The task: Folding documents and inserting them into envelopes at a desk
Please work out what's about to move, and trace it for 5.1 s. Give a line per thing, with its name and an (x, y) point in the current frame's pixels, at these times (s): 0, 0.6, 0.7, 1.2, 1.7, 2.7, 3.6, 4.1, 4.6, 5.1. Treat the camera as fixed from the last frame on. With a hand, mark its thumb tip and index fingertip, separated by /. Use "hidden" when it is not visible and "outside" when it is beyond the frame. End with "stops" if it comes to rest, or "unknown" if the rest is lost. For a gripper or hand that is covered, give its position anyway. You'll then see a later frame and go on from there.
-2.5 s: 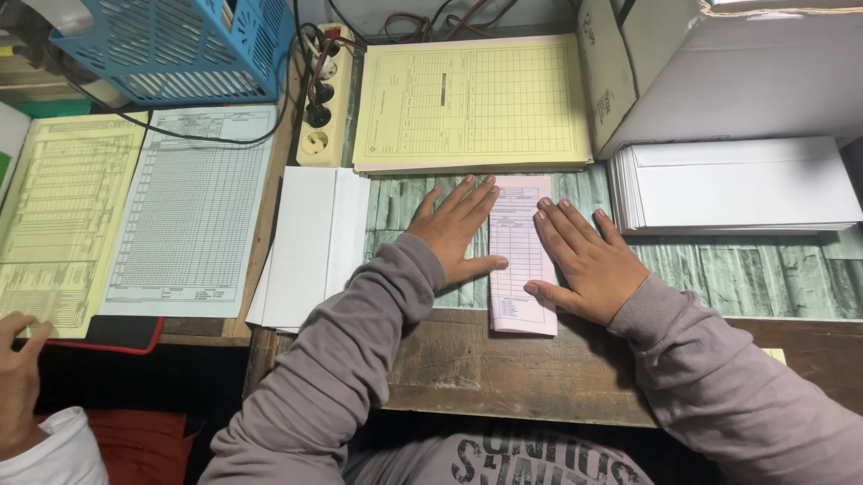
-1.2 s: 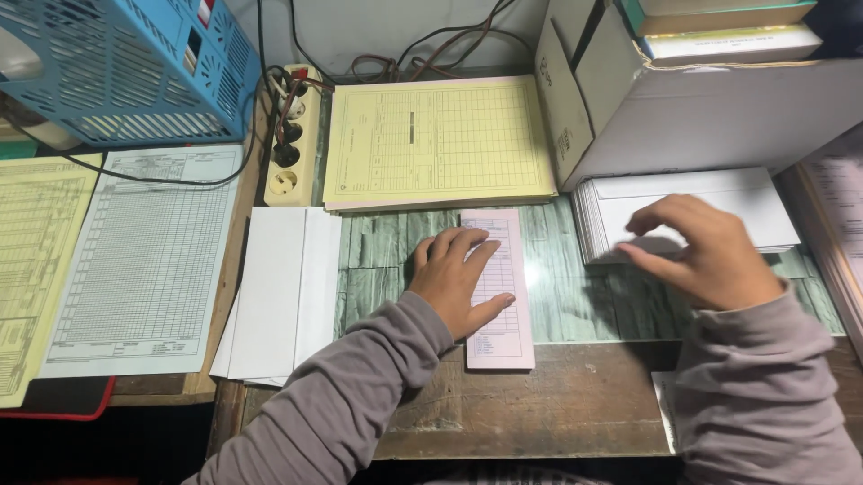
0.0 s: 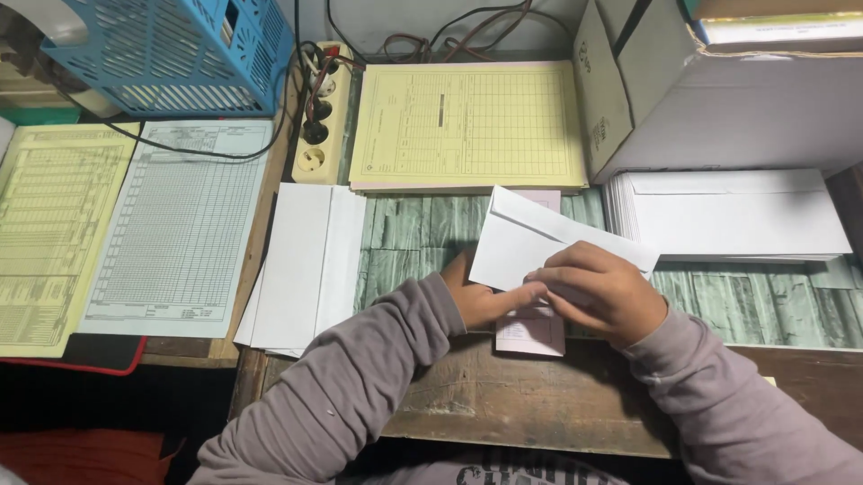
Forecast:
folded pink form: (530, 327) (530, 327) (530, 327) (530, 327) (530, 327) (530, 327) (566, 280) (552, 287) (556, 314) (556, 314)
white envelope: (560, 249) (568, 255) (567, 254) (567, 256) (567, 256) (542, 230) (482, 237) (490, 234) (503, 229) (517, 237)
left hand: (554, 295)/(545, 263) (529, 263)/(537, 268) (528, 264)/(531, 269) (526, 265)/(529, 269) (525, 265)/(530, 264) (499, 230)/(533, 229) (457, 220)/(456, 196) (489, 225)/(458, 178) (520, 238)/(459, 158) (531, 263)/(462, 152)
right hand: (543, 288)/(534, 277) (424, 389)/(421, 352) (388, 419)/(383, 369) (369, 423)/(349, 382) (369, 455)/(356, 377) (578, 236)/(579, 212) (547, 260)/(544, 220) (543, 248)/(536, 218) (542, 246)/(539, 225) (535, 249)/(538, 236)

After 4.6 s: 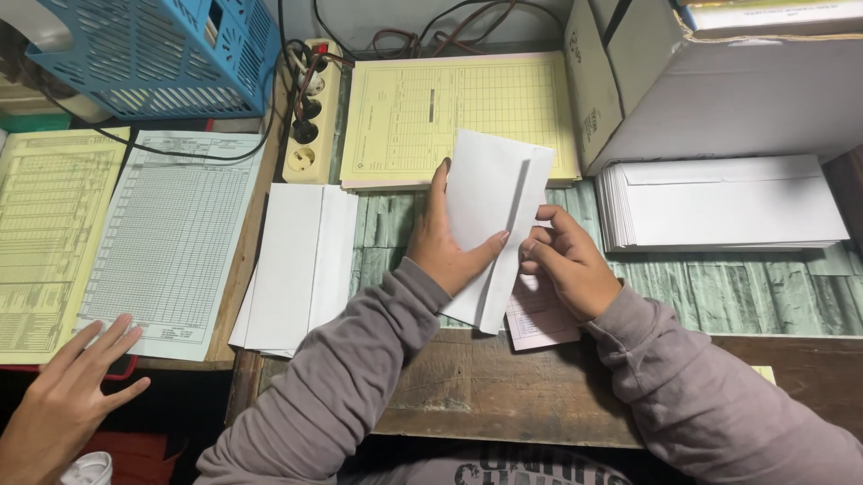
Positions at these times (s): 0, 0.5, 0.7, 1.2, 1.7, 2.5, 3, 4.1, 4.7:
folded pink form: (539, 303) (539, 303) (539, 303) (538, 271) (548, 285) (529, 265) (520, 278) (574, 218) (549, 217)
white envelope: (491, 226) (505, 234) (501, 230) (461, 215) (462, 215) (470, 237) (477, 237) (465, 216) (457, 211)
left hand: (506, 236)/(443, 157) (518, 260)/(445, 151) (509, 251)/(440, 147) (462, 227)/(414, 151) (472, 229)/(419, 154) (486, 241)/(438, 153) (490, 251)/(444, 156) (486, 240)/(407, 152) (484, 228)/(401, 150)
right hand: (531, 243)/(527, 222) (523, 246)/(526, 233) (517, 245)/(523, 226) (516, 284)/(525, 217) (532, 310)/(550, 193) (530, 243)/(511, 229) (520, 257)/(504, 228) (526, 254)/(583, 181) (530, 252)/(563, 192)

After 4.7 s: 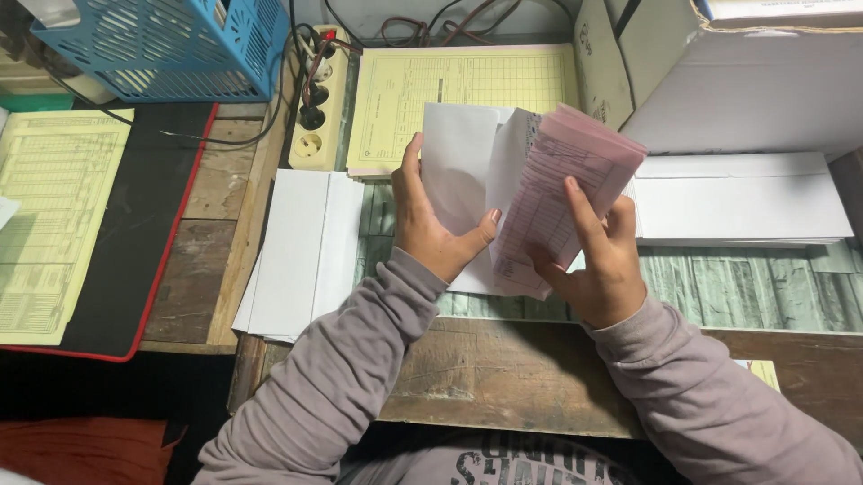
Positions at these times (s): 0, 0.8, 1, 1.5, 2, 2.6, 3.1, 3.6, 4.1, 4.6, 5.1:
folded pink form: (564, 202) (545, 215) (553, 216) (556, 217) (549, 219) (556, 264) hidden hidden hidden hidden hidden
white envelope: (469, 197) (469, 198) (472, 197) (493, 201) (496, 219) (519, 220) (519, 216) (507, 216) (506, 228) (492, 225) (315, 258)
left hand: (495, 215)/(415, 134) (499, 216)/(415, 139) (506, 221)/(419, 135) (520, 237)/(426, 140) (482, 214)/(465, 169) (484, 211)/(481, 179) (516, 225)/(489, 185) (497, 209)/(486, 203) (505, 221)/(494, 195) (518, 273)/(475, 171) (346, 279)/(304, 225)
right hand: (540, 241)/(576, 179) (521, 262)/(545, 192) (549, 237)/(560, 181) (548, 232)/(561, 174) (564, 225)/(604, 159) (558, 230)/(573, 192) (546, 227)/(562, 201) (577, 208)/(587, 173) (541, 238)/(541, 206) (535, 254)/(528, 228) (518, 258)/(503, 226)

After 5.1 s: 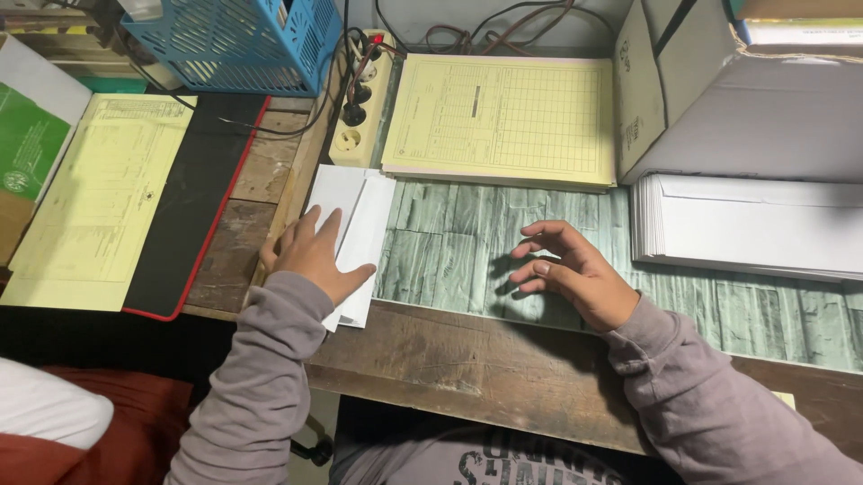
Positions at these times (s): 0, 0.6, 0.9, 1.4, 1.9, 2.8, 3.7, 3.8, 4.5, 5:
white envelope: (344, 245) (334, 242) (331, 233) (326, 240) stops
yellow form sheet: (502, 117) (502, 117) (502, 117) (502, 117) (501, 123) (485, 125) (508, 286) (512, 279) (520, 297) (511, 311)
left hand: (371, 268)/(337, 214) (352, 244)/(355, 211) (387, 266)/(373, 231) (504, 182)/(509, 172) (484, 182)/(495, 168) (482, 180)/(489, 151) (522, 446)/(489, 431) (525, 349)/(504, 306) (513, 355)/(522, 306) (496, 351)/(510, 299)
right hand: (536, 264)/(525, 232) (529, 268)/(513, 244) (523, 277)/(509, 257) (542, 257)/(535, 229) (553, 235)/(540, 222) (593, 215)/(540, 213) (594, 271)/(611, 204) (595, 277)/(621, 188) (613, 284)/(622, 211) (597, 264)/(590, 222)

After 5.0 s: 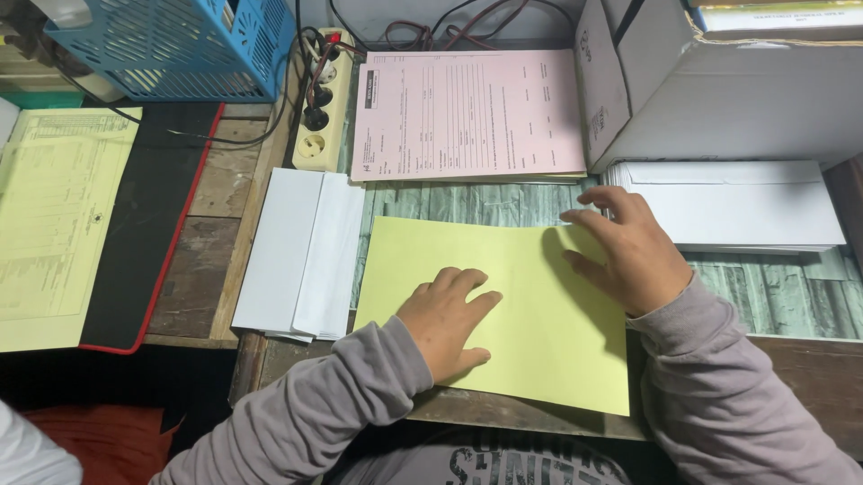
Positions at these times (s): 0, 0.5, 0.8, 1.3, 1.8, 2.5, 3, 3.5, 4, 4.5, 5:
yellow form sheet: (495, 311) (496, 332) stops
left hand: (482, 353)/(492, 299) (495, 358)/(491, 316) (499, 341)/(491, 312) (502, 342)/(508, 294) (502, 357)/(542, 329) (497, 351)/(542, 326) (497, 351)/(540, 326) (497, 350)/(540, 324) (498, 351)/(541, 326) (502, 350)/(533, 320) (506, 349)/(507, 326)
right hand: (575, 256)/(565, 216) (550, 261)/(549, 247) (627, 213)/(640, 178) (630, 231)/(653, 182) (566, 206)/(554, 184) (525, 207)/(531, 167) (518, 216)/(514, 153) (521, 210)/(522, 141) (513, 215)/(514, 144) (482, 239)/(479, 165) (480, 241)/(473, 184)

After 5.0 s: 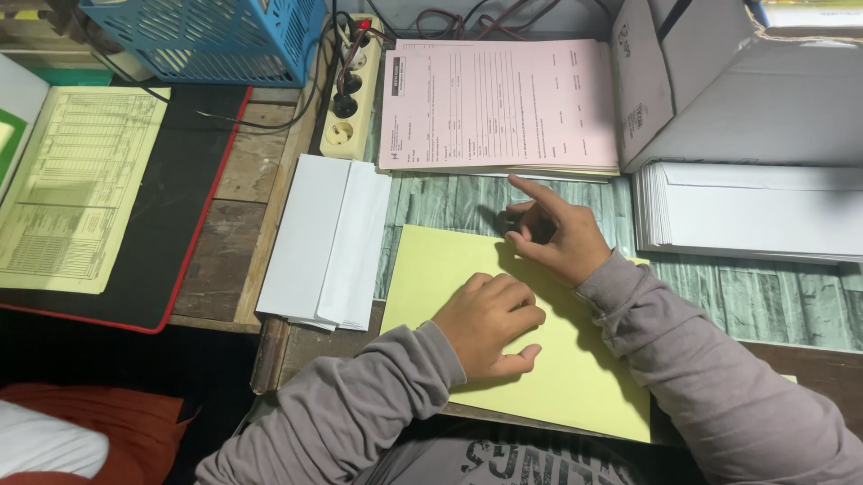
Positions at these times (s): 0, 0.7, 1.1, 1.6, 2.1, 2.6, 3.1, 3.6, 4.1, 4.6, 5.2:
yellow form sheet: (519, 329) (524, 289) (529, 281) (496, 274) (492, 274) (501, 276) stops
left hand: (534, 347)/(535, 323) (530, 324)/(533, 257) (528, 323)/(553, 251) (517, 293)/(528, 248) (520, 288)/(531, 222) (548, 314)/(540, 239) (540, 316)/(535, 235) stops
right hand: (511, 237)/(508, 178) (596, 285)/(612, 207) (628, 255)/(674, 186) (559, 277)/(551, 247) (541, 298)/(534, 265) (562, 281)/(553, 248) (548, 305)/(540, 246) (548, 316)/(542, 247) (545, 389)/(558, 289) (531, 327)/(568, 246) (554, 478)/(592, 367)

